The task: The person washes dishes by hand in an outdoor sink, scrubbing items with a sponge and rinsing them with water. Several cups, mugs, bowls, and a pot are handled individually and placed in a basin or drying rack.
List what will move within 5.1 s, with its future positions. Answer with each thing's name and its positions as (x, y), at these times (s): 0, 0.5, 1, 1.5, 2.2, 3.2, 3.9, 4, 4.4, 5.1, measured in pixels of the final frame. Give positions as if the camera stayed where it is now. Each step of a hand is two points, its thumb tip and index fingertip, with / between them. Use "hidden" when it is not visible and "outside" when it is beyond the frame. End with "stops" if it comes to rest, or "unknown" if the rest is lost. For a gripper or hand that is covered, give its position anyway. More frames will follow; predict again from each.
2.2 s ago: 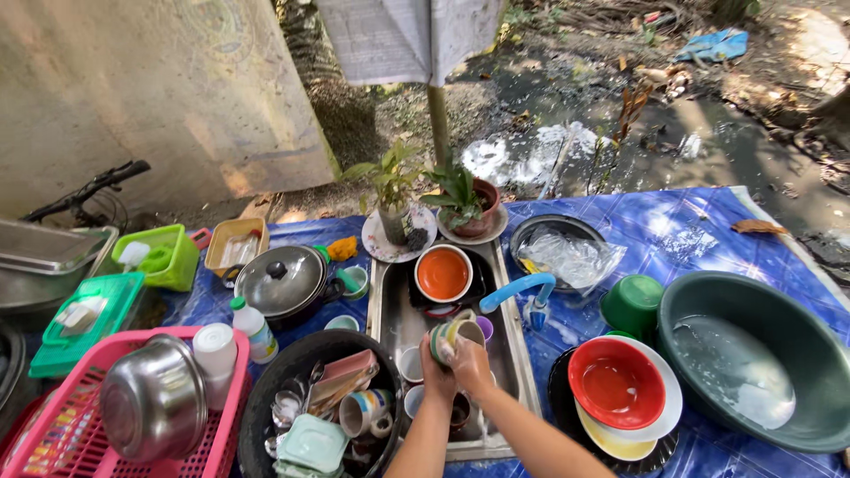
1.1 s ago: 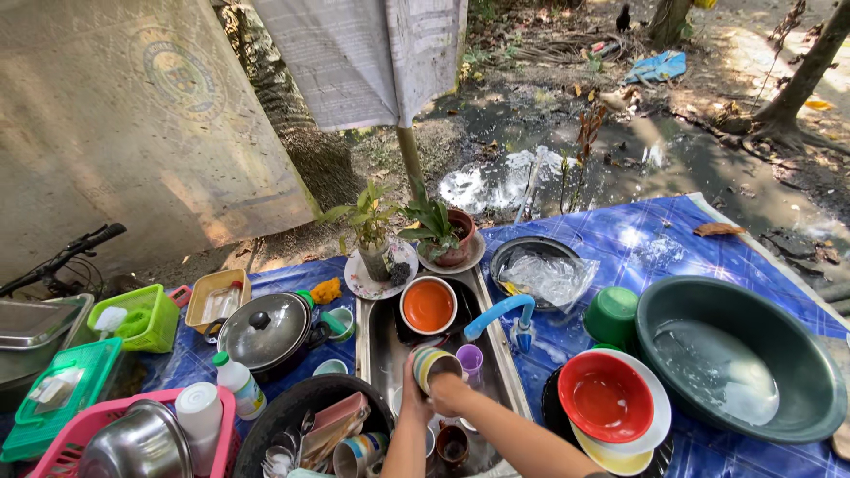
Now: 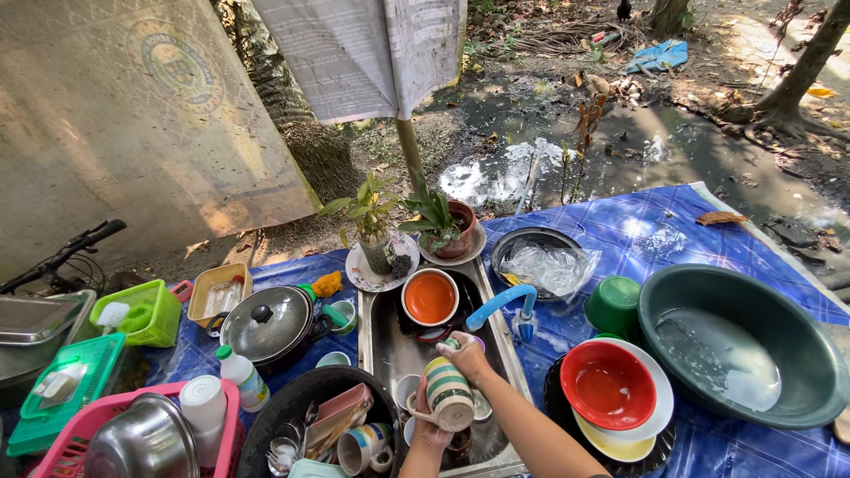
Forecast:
striped ceramic mug: (449, 392) (449, 404) (405, 368) (326, 383) (306, 412) stops
red and white patterned mug: (410, 392) (410, 392) (410, 392) (410, 392) (410, 392) (427, 366) (428, 369) (431, 366) (440, 359) (442, 347)
soapy green sponge: (450, 345) hidden hidden hidden (373, 344) hidden hidden hidden hidden hidden
left hand: (420, 377)/(446, 371) (430, 366)/(457, 374) (371, 355)/(375, 345) (299, 397)/(316, 391) (326, 368)/(312, 360) (408, 360)/(402, 351) (401, 354)/(423, 351) (405, 349)/(425, 345) (412, 351)/(430, 346) (420, 361)/(427, 342)
right hand: (437, 344)/(444, 344) (446, 362)/(450, 368) (398, 396)/(386, 376) (294, 399)/(306, 390) (374, 345)/(378, 335) (413, 365)/(421, 361) (434, 404)/(435, 391) (434, 400)/(425, 379) (428, 376)/(426, 362) (450, 336)/(444, 338)

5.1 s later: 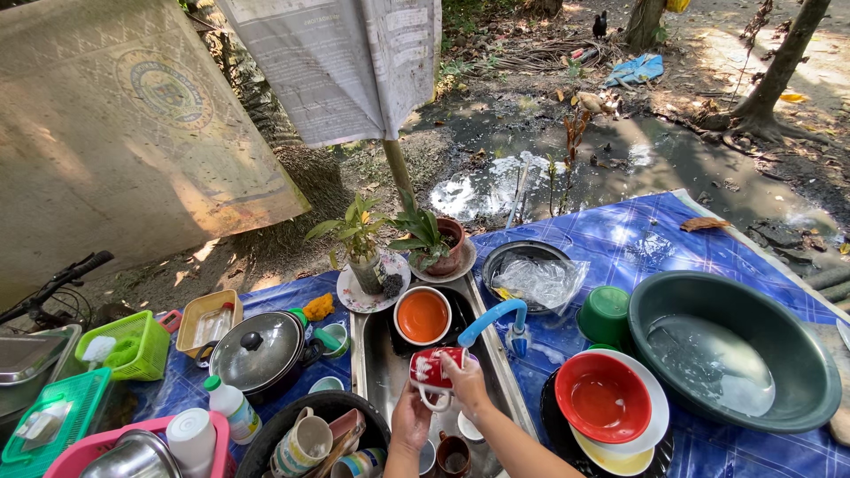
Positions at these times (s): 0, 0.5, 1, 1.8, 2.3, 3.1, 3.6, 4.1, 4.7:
red and white patterned mug: (436, 368) (437, 387) (436, 392) (432, 387) (429, 393) (427, 395) (422, 398) (401, 351) (396, 340)
left hand: (415, 383)/(421, 363) (406, 376)/(423, 370) (409, 372)/(430, 370) (400, 382)/(416, 374) (401, 381)/(420, 370) (393, 389)/(407, 375) (397, 375)/(420, 376) (374, 334)/(393, 331) (366, 323)/(388, 321)
right hand: (444, 356)/(438, 358) (418, 411)/(417, 396) (425, 426)/(422, 403) (415, 400)/(411, 392) (415, 426)/(412, 391) (427, 386)/(425, 384) (410, 432)/(409, 404) (377, 366)/(387, 358) (384, 344)/(385, 340)

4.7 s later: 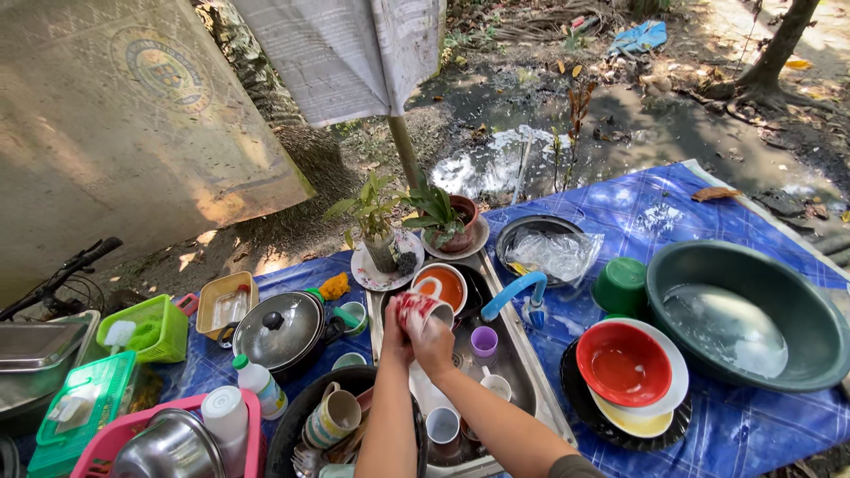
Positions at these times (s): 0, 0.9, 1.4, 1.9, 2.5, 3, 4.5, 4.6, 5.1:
red and white patterned mug: (422, 315) (421, 350) (408, 347) (418, 345) (434, 342) (419, 347) stops
soapy green sponge: hidden (431, 304) (416, 329) hidden hidden hidden hidden hidden (423, 352)
left hand: (391, 299)/(412, 297) (393, 349)/(417, 329) (390, 347)/(414, 330) (394, 328)/(408, 327) (403, 324)/(416, 328) (389, 328)/(410, 328) (387, 340)/(412, 333) (399, 343)/(417, 334) (407, 346)/(427, 332)
right hand: (412, 318)/(412, 314) (412, 311)/(418, 314) (416, 358)/(405, 332) (432, 330)/(426, 334) (417, 361)/(421, 351) (411, 379)/(408, 359) (399, 371)/(411, 366) (404, 347)/(416, 347) (421, 373)/(416, 353)

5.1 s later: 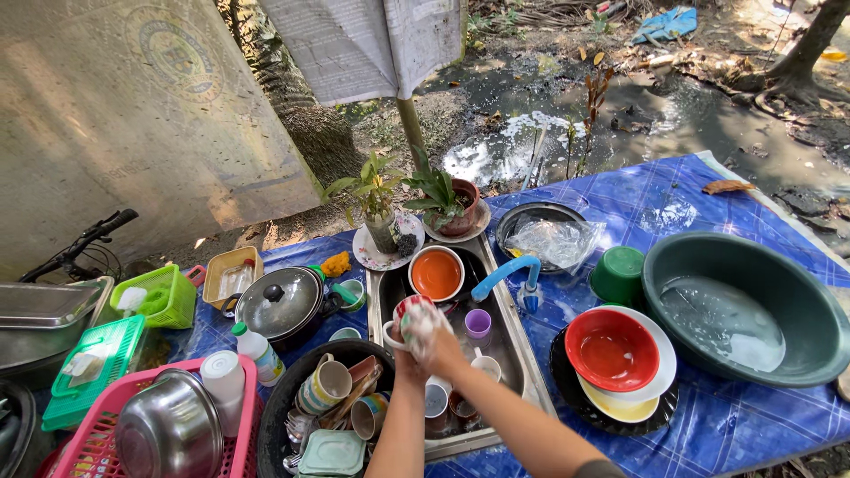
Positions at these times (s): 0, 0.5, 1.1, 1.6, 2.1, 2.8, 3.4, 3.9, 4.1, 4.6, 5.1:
striped ceramic mug: (325, 385) (325, 385) (325, 376) (300, 402) (289, 417) stops
red and white patterned mug: (413, 320) (417, 325) (369, 325) (346, 354) (340, 362) (331, 371) stops
brown mug with pale interior: (434, 404) (434, 404) (434, 404) (434, 404) (434, 404) (438, 391) (442, 337) (425, 330) (432, 332) stops
soapy green sponge: (414, 323) hidden hidden hidden hidden hidden hidden hidden hidden hidden (455, 318)
left hand: (401, 318)/(421, 305) (393, 315)/(409, 309) (323, 363)/(318, 352) (289, 412)/(275, 406) (326, 361)/(318, 349) (431, 349)/(429, 341) (418, 342)/(416, 333) (398, 317)/(418, 312) (407, 315)/(417, 313) (414, 322)/(422, 315) (417, 318)/(438, 320)
right hand: (411, 342)/(407, 323) (428, 292)/(433, 306) (358, 339)/(354, 329) (338, 375)/(340, 373) (352, 339)/(353, 333) (426, 409)/(426, 409) (420, 350)/(435, 346) (411, 348)/(404, 323) (415, 348)/(419, 327) (436, 352)/(417, 329) (446, 317)/(449, 317)

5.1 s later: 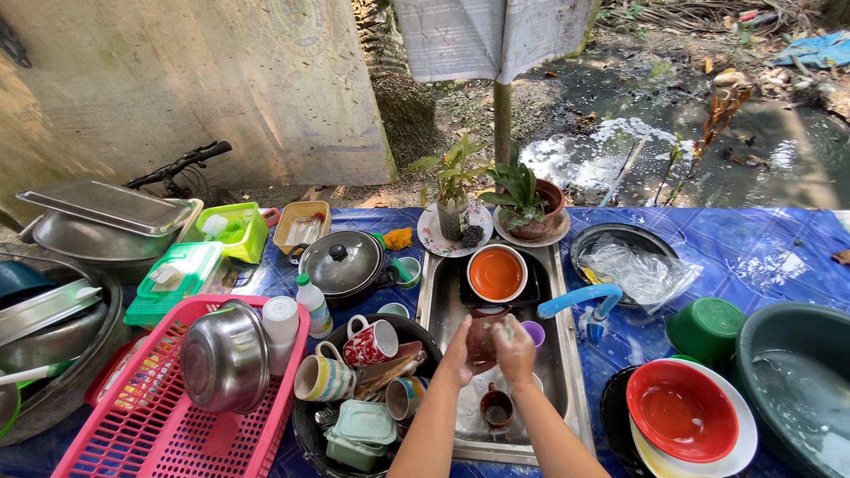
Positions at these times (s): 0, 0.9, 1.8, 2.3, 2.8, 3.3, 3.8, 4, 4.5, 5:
brown mug with pale interior: (486, 337) (490, 333) (490, 342) (489, 342) (489, 327) (479, 303) (489, 342) (460, 328) (465, 335) (486, 353)
soapy green sponge: (507, 329) hidden hidden hidden (487, 339) (493, 321) (499, 306) (482, 328) (487, 329) (514, 320)
left hand: (468, 319)/(487, 326) (469, 317)/(478, 308) (465, 318)/(473, 294) (474, 319)/(482, 321) (469, 301)/(487, 305) (452, 301)/(459, 291) (462, 322)/(485, 317) (436, 324)/(453, 308) (454, 321)/(480, 309) (471, 325)/(495, 327)
right hand: (499, 326)/(501, 327) (483, 348)/(494, 322) (495, 326)/(488, 323) (479, 361)/(470, 347) (471, 334)/(480, 318) (509, 296)/(488, 288) (488, 298)/(485, 289) (469, 331)/(460, 319) (460, 349)/(456, 319) (499, 313)/(512, 321)

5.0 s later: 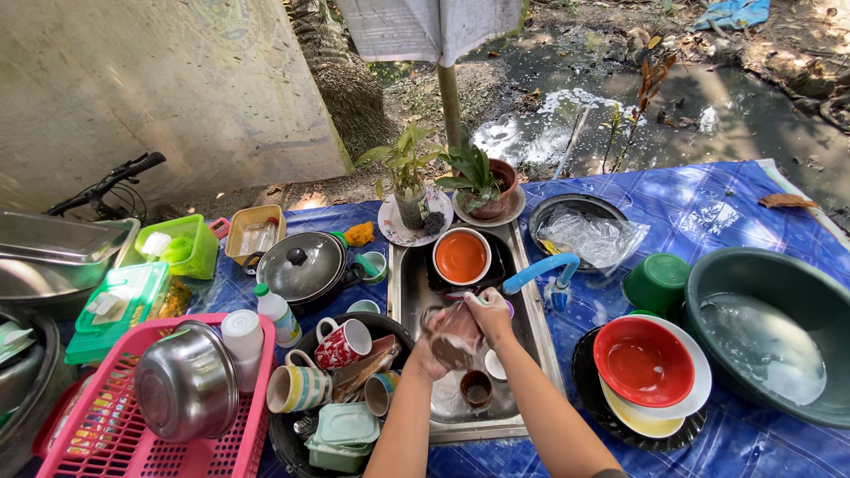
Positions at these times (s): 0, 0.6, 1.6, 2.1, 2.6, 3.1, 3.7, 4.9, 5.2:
brown mug with pale interior: (454, 336) (448, 327) (464, 318) (459, 329) (462, 334) (456, 347) (438, 311) (325, 342) (345, 340)
soapy green sponge: (481, 300) hidden hidden hidden hidden (453, 316) (463, 319) (366, 328) (370, 328)
left hand: (439, 311)/(462, 309) (425, 303)/(440, 308) (456, 313)/(451, 299) (432, 300)/(447, 309) (443, 307)/(458, 304) (434, 317)/(456, 320) (433, 309)/(428, 310) (350, 343)/(296, 335) (348, 345)/(302, 337)
right hand: (465, 296)/(479, 301) (440, 344)/(435, 327) (482, 292)/(477, 311) (455, 357)/(451, 336) (447, 355)/(451, 326) (448, 330)/(448, 311) (449, 325)/(452, 305) (370, 332)/(364, 324) (372, 336)/(364, 327)

